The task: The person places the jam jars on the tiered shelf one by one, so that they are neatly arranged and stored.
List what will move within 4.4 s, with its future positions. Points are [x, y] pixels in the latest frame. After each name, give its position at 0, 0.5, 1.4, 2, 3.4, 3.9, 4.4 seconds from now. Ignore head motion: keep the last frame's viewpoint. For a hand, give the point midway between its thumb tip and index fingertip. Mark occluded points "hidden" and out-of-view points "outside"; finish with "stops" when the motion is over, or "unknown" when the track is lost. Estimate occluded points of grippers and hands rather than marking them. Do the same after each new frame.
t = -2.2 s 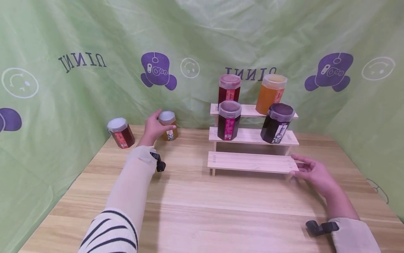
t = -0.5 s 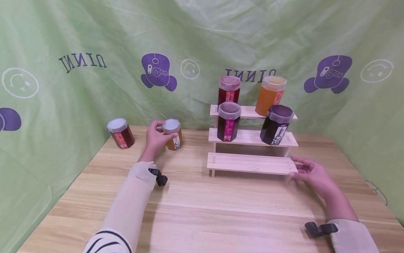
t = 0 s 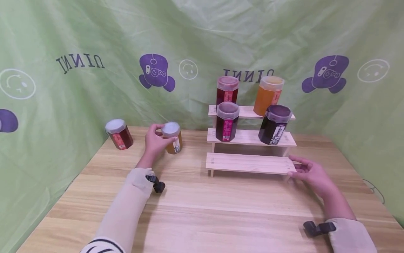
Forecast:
yellow jam jar with white lid and white label: [172, 138] [175, 142] [178, 146] [182, 148] [201, 153] [209, 154] [216, 154]
left hand: [169, 132] [172, 136] [175, 139] [179, 142] [197, 147] [206, 147] [213, 148]

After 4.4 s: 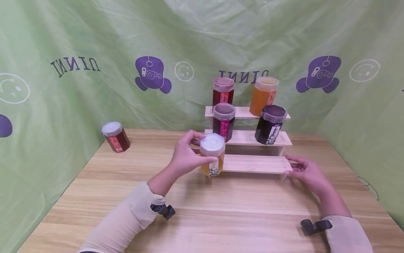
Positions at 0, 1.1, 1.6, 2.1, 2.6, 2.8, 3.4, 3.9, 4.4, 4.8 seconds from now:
yellow jam jar with white lid and white label: [213, 155] [232, 158] [243, 158] [254, 158] [261, 155] [263, 154] [270, 154] stops
left hand: [210, 148] [232, 151] [244, 151] [257, 152] [264, 149] [267, 148] [274, 147] [276, 147] [267, 148] [258, 149]

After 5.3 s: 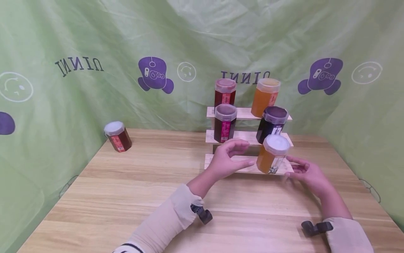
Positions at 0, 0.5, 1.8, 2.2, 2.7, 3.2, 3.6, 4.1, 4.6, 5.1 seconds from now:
left hand: [251, 154] [240, 157] [200, 150] [187, 149] [170, 144] [152, 140] [139, 139] [125, 137] [116, 135] [110, 129]

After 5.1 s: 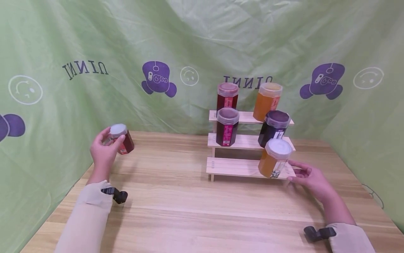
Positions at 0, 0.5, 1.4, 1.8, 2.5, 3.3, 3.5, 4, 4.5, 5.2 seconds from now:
red jam jar with white lid and red label: [121, 139] [121, 139] [122, 139] [123, 141] [122, 144] [126, 146] [127, 147] [129, 147] [130, 147] [132, 149]
left hand: [114, 131] [115, 128] [117, 132] [119, 134] [117, 136] [122, 138] [123, 138] [125, 138] [126, 139] [129, 141]

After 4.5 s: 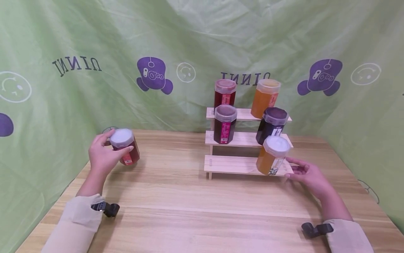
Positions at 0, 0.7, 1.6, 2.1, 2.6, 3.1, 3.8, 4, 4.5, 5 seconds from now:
red jam jar with white lid and red label: [126, 147] [128, 149] [133, 153] [138, 154] [144, 155] [150, 155] [161, 156] [165, 156] [176, 154] [188, 152]
left hand: [121, 138] [124, 140] [129, 145] [134, 146] [140, 147] [147, 147] [159, 148] [163, 148] [175, 146] [188, 143]

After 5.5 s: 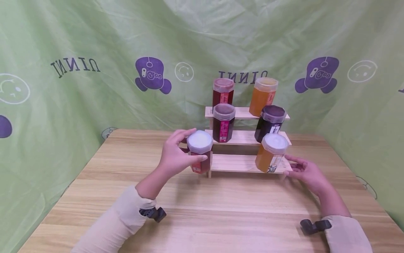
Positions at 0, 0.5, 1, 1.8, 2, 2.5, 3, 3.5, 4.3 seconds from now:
red jam jar with white lid and red label: [200, 152] [211, 153] [217, 153] [223, 151] stops
left hand: [201, 143] [213, 145] [220, 146] [225, 144] [224, 144] [212, 148] [199, 152] [178, 154] [146, 157]
right hand: [287, 165] [287, 165] [287, 165] [287, 165] [287, 165] [288, 165] [292, 162] [298, 159] [307, 160]

